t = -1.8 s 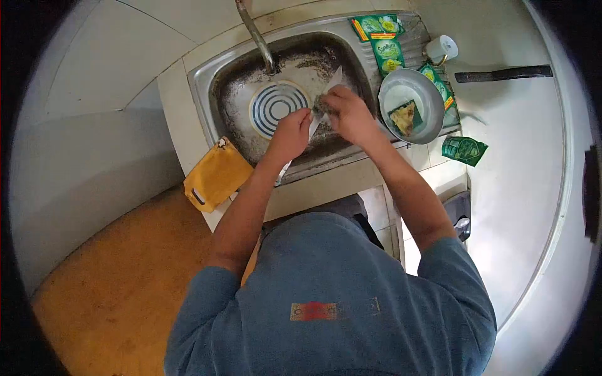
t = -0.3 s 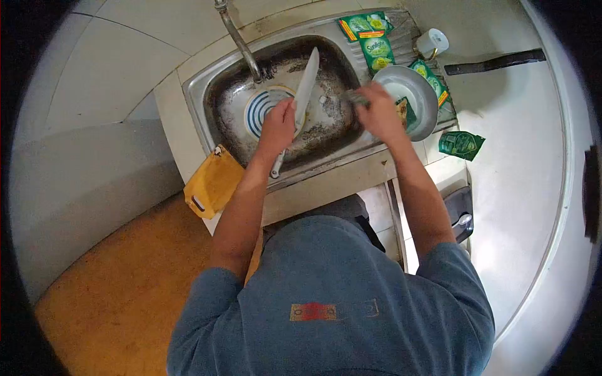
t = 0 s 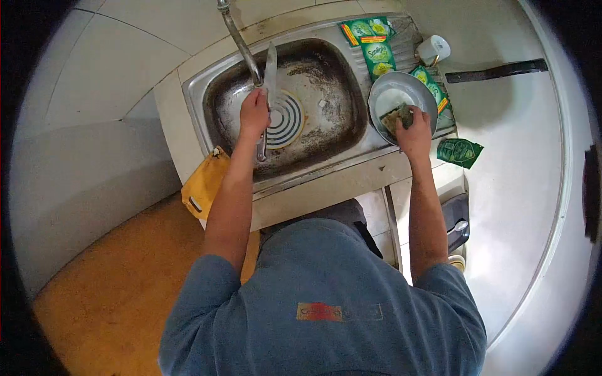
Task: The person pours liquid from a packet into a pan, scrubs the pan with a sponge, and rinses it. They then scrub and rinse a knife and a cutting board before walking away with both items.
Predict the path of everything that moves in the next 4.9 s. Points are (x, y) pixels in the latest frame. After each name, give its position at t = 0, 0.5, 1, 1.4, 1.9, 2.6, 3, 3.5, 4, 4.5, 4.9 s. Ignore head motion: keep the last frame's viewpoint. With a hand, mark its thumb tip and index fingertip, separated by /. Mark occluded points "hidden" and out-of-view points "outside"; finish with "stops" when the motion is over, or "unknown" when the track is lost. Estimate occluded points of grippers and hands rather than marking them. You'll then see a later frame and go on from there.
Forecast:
kitchen knife: (268, 92) (261, 108) (273, 93) (295, 66) (279, 87) (251, 108) (250, 110) stops
left hand: (265, 89)/(270, 91) (255, 105)/(257, 104) (263, 108)/(267, 109) (277, 82)/(267, 86) (265, 105)/(257, 108) (241, 130)/(236, 129) (239, 133)/(236, 134) stops
right hand: (400, 116)/(409, 106) (304, 90)/(308, 83) (277, 67)/(278, 71) (312, 45)/(316, 52) (293, 72)/(295, 72) (264, 89)/(265, 90) (265, 89)/(265, 91) (266, 92)/(267, 92) (267, 89)/(267, 90) (266, 92)/(268, 91) (271, 82)/(269, 84)

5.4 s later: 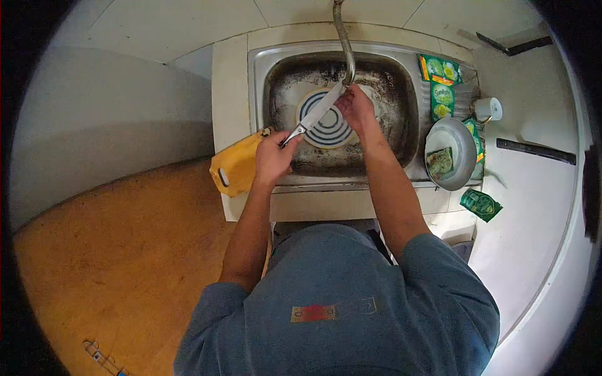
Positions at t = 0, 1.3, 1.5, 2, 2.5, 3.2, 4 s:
kitchen knife: (314, 115) (313, 120) (313, 120) (310, 116) (332, 96) (367, 88) (313, 94)
left hand: (300, 135)/(296, 136) (301, 141)/(295, 140) (300, 144)/(294, 141) (297, 144)/(292, 139) (306, 118)/(308, 105) (353, 102)/(338, 94) (301, 121)/(296, 114)
right hand: (350, 82)/(342, 83) (346, 85)/(340, 87) (346, 86)/(339, 88) (340, 82)/(333, 84) (353, 83)/(348, 86) (390, 84)/(385, 89) (341, 69)/(334, 82)

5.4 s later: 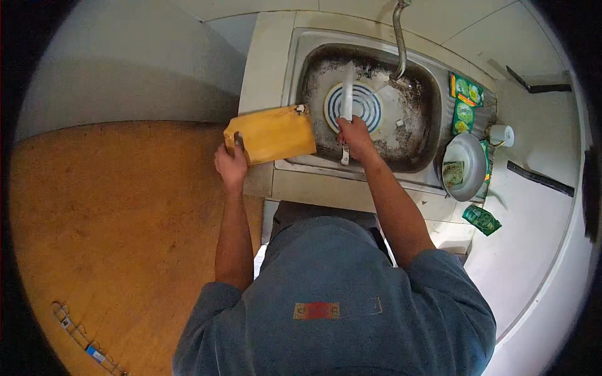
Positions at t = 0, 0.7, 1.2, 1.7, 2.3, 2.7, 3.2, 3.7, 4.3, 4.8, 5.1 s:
kitchen knife: (347, 109) (450, 149) (478, 179) (477, 174) stops
yellow cutting board: (273, 134) (368, 98) (396, 108) (386, 100) (369, 108) (360, 117) (346, 119) (320, 112) (316, 113) (318, 120) (328, 111)
worn gray-green scouring pad: (453, 172) (453, 172) (453, 172) (453, 172) (457, 162) (459, 162) (411, 139) (330, 112) (325, 110) (331, 109) (306, 120)
worn yellow sponge: (449, 178) (449, 178) (449, 178) (449, 178) (428, 158) (411, 143) (384, 122) (335, 91) (331, 102) (327, 112) hidden
left hand: (241, 144)/(227, 145) (338, 77)/(334, 75) (369, 82)/(366, 82) (357, 80)/(354, 80) (339, 91)/(343, 92) (328, 94)/(334, 102) (306, 93)/(311, 114) (276, 98)/(292, 113) (277, 101)/(290, 115) (278, 106)/(287, 124) (277, 99)/(295, 109)
right hand: (337, 117)/(340, 120) (448, 151)/(453, 145) (472, 190)/(482, 189) (469, 174)/(482, 177) (450, 165)/(464, 163) (456, 165)/(469, 163) (391, 127)/(398, 120) (323, 107)/(327, 92) (322, 110)/(318, 95) (333, 118)/(330, 93) (310, 123)/(305, 102)

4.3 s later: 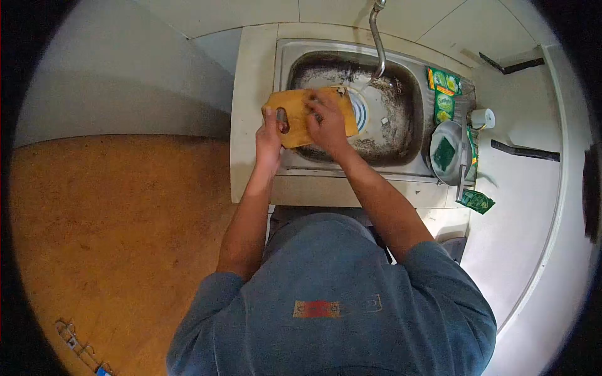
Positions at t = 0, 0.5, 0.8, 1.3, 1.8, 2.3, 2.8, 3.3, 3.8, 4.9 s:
worn gray-green scouring pad: (315, 113) (320, 112) (299, 123) (296, 130) (313, 110) (309, 104) (292, 115) (290, 129) (319, 117) (332, 111)
left hand: (269, 108)/(282, 121) (271, 114)/(280, 131) (270, 107)/(286, 115) (266, 109)/(282, 116) (256, 116)/(271, 132) (263, 112)/(276, 130) (269, 111)/(281, 128) (254, 105)/(271, 121) (256, 108)/(272, 123) (265, 98)/(278, 104)
right hand: (312, 114)/(308, 99) (323, 120)/(318, 97) (303, 125)/(297, 106) (298, 135)/(296, 112) (314, 115)/(314, 97) (317, 110)/(311, 93) (302, 117)/(297, 102) (305, 129)/(297, 116) (318, 124)/(313, 114) (328, 130)/(323, 110)

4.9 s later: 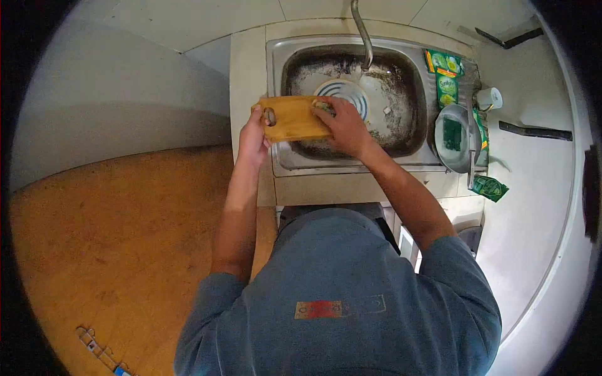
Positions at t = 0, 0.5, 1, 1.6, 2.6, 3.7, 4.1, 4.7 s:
yellow cutting board: (298, 118) (297, 101) (284, 120) (298, 102) (314, 101) (373, 90) (326, 104) (352, 94)
worn gray-green scouring pad: (325, 108) (316, 97) (306, 86) hidden hidden hidden hidden hidden
worn yellow sponge: (321, 106) hidden hidden hidden hidden (443, 134) stops
left hand: (256, 103)/(269, 107) (266, 90)/(261, 85) (245, 108)/(253, 121) (251, 103)/(264, 112) (268, 100)/(280, 113) (345, 72)/(347, 85) (296, 95)/(302, 107) (329, 113)/(337, 99)
right hand: (324, 127)/(315, 107) (327, 111)/(326, 97) (304, 88)/(305, 73) (295, 124)/(285, 112) (313, 115)/(306, 103) (418, 106)/(418, 99) (340, 61)/(338, 67) (370, 78)/(363, 82)

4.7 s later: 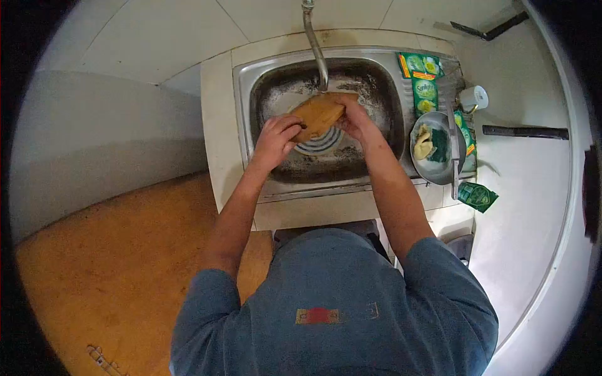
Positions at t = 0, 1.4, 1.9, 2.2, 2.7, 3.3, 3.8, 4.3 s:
yellow cutting board: (317, 116) (301, 103) (290, 107) (312, 108) (363, 101) (279, 116) (272, 120) (319, 108)
left hand: (292, 140)/(298, 126) (277, 102)/(277, 105) (266, 108)/(269, 110) (280, 105)/(285, 108) (327, 96)/(321, 96) (258, 113)/(259, 113) (240, 120)/(247, 123) (280, 103)/(291, 109)
right hand: (337, 95)/(331, 99) (327, 109)/(342, 97) (302, 95)/(324, 70) (347, 88)/(356, 90) (402, 92)/(408, 91) (327, 91)/(327, 85) (320, 96)/(323, 93) (357, 95)/(359, 100)

